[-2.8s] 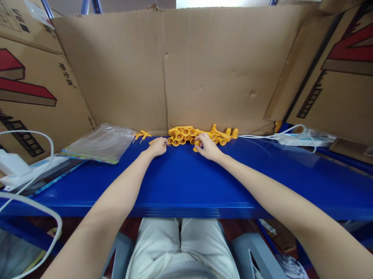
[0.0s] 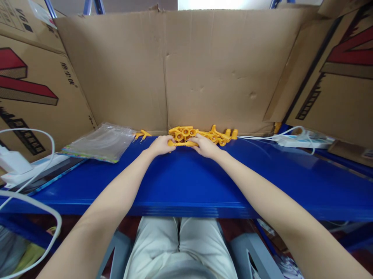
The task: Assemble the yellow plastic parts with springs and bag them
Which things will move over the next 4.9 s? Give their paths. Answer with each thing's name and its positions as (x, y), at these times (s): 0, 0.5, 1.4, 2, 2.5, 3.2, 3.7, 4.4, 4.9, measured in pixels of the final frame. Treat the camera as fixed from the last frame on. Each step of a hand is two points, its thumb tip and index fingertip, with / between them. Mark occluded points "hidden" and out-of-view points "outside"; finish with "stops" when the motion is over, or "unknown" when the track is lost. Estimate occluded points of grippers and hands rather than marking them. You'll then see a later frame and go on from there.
yellow T-handle with metal spiral: (174, 144) (173, 143) (173, 143) (173, 144) (172, 144) (172, 143) (172, 143) (200, 112) (197, 120)
yellow plastic sleeve: (191, 144) (189, 142) (187, 141) (188, 141) (186, 142) (187, 142) (187, 141) (214, 118) (205, 126)
left hand: (173, 148)/(174, 145) (172, 147)/(172, 144) (172, 147)/(171, 144) (175, 147)/(172, 142) (177, 148)/(170, 144) (177, 147)/(170, 143) (178, 147)/(171, 143) (179, 146)/(179, 134) (178, 148)/(178, 148)
right hand: (192, 146)/(187, 142) (192, 147)/(190, 138) (190, 141)/(193, 139) (192, 133)/(197, 144) (189, 142)/(191, 141) (190, 140)/(192, 143) (190, 138)/(193, 142) (213, 117)/(217, 115) (207, 130)/(202, 123)

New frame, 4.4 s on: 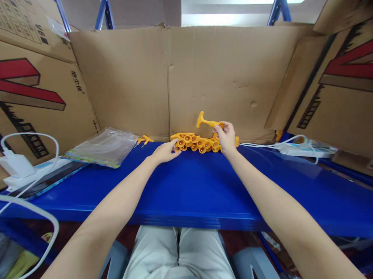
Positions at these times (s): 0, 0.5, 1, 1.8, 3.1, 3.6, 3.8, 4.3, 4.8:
yellow T-handle with metal spiral: (202, 119) (199, 127) (196, 133) stops
yellow plastic sleeve: (216, 125) (207, 132) (203, 138) (203, 138) (203, 138) (203, 138) (203, 138) (203, 138) hidden
yellow T-handle with metal spiral: (147, 139) (147, 139) (147, 139) (147, 139) (150, 143) (164, 151) (163, 150) (167, 154) (174, 151)
yellow plastic sleeve: (230, 140) (230, 140) (231, 139) (233, 138) (238, 130) (244, 125) (237, 117) (214, 128) (198, 147)
left hand: (180, 152)/(180, 140) (180, 154)/(179, 154) (180, 155)/(179, 155) (173, 151)/(173, 151) (161, 149)/(160, 151) (163, 148)/(164, 150) (161, 153)/(163, 147) (162, 156)/(167, 151) (172, 156)/(173, 152)
right hand: (215, 124)/(219, 123) (209, 137)/(204, 130) (224, 132)/(222, 129) (228, 139)/(228, 140) (232, 136)/(232, 132) (237, 129)/(237, 124) (233, 120)/(238, 111) (213, 131)/(216, 125) (204, 150)/(198, 143)

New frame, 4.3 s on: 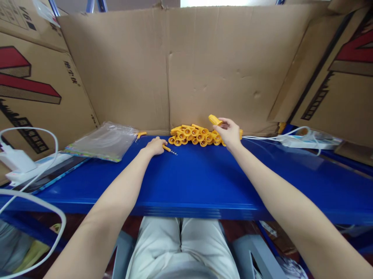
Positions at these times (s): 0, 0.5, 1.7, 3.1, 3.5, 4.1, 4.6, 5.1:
yellow T-handle with metal spiral: (167, 148) (175, 145) (177, 144) stops
yellow plastic sleeve: (215, 121) (199, 141) (195, 144) stops
left hand: (162, 150)/(168, 145) (173, 149)/(173, 146) (177, 148)/(177, 144) (182, 146)/(177, 142) stops
right hand: (214, 124)/(217, 117) (205, 144)/(199, 136) (198, 139)/(199, 142) (197, 136)/(199, 146) stops

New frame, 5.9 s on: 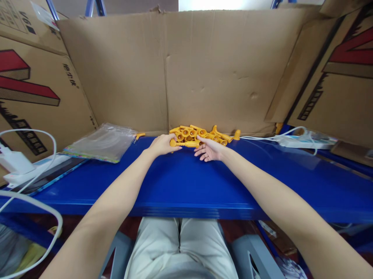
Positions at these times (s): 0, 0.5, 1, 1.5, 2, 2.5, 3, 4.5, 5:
yellow T-handle with metal spiral: (175, 143) (177, 142) (193, 122) (210, 115) (203, 129) (203, 129) (203, 129) hidden hidden
yellow plastic sleeve: (192, 144) (194, 141) (210, 124) (218, 125) (210, 133) (211, 133) (211, 133) hidden hidden
yellow plastic sleeve: (237, 135) (237, 135) (237, 135) (237, 135) (237, 135) (237, 135) (237, 135) (244, 130) (244, 131)
left hand: (181, 148)/(175, 142) (181, 148)/(177, 142) (179, 145)/(179, 136) (179, 146)/(178, 147) (180, 147)/(178, 148) (179, 148)/(178, 149) (180, 149)/(179, 150) (143, 145)/(140, 143) (144, 145)/(143, 145)
right hand: (197, 136)/(194, 149) (196, 137)/(196, 141) (215, 121)/(214, 123) (216, 129)/(217, 121) (207, 139)/(211, 126) (215, 132)/(217, 125) (239, 144)/(238, 141) (240, 132)/(238, 133) (241, 133)/(239, 133)

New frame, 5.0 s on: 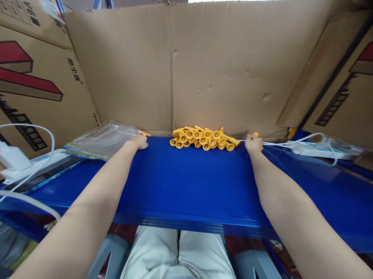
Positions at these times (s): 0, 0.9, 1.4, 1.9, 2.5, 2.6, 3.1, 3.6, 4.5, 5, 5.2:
yellow T-handle with metal spiral: (145, 134) (171, 143) (162, 144) (162, 144) (165, 149) (167, 150) (174, 149) stops
yellow plastic sleeve: (255, 135) (231, 112) (224, 124) (217, 125) (207, 132) (205, 134) (194, 146) (194, 147) (198, 149) (195, 147) (195, 146)
clear plastic bag: (103, 141) (110, 154) (111, 157) (96, 155) stops
left hand: (146, 145)/(146, 145) (172, 152)/(169, 153) (175, 147)/(175, 142) (154, 146)/(151, 141) (162, 148)/(164, 146) (163, 148)/(165, 147) (167, 151)/(171, 149) (167, 149)/(170, 148) (167, 147)/(170, 145) (178, 150)/(177, 147) (177, 151)/(177, 147)
right hand: (250, 137)/(247, 136) (224, 114)/(222, 112) (220, 126)/(228, 117) (214, 129)/(215, 121) (208, 138)/(209, 131) (207, 139)/(207, 132) (197, 150)/(195, 143) (197, 150)/(196, 144) (200, 153)/(199, 146) (195, 150)/(196, 145) (195, 148)/(197, 142)

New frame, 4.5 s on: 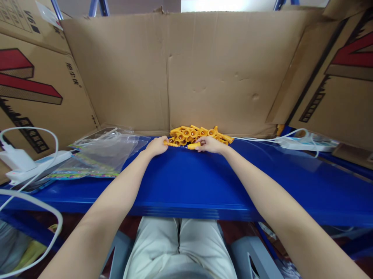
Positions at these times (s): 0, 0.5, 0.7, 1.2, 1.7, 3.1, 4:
yellow plastic sleeve: (194, 146) (191, 144) (191, 143) (190, 143) (189, 145) (189, 143) (187, 141)
left hand: (165, 146)/(168, 144) (176, 149)/(175, 145) (174, 149)/(175, 146) (173, 147)/(173, 144) (173, 146)/(172, 143) (178, 146)/(174, 140) (179, 146)/(175, 139)
right hand: (196, 151)/(195, 144) (191, 147)/(192, 143) (191, 146)/(193, 141) (192, 136)/(195, 150) (193, 149)/(195, 145) (193, 133)/(193, 148) (191, 141)/(191, 141)

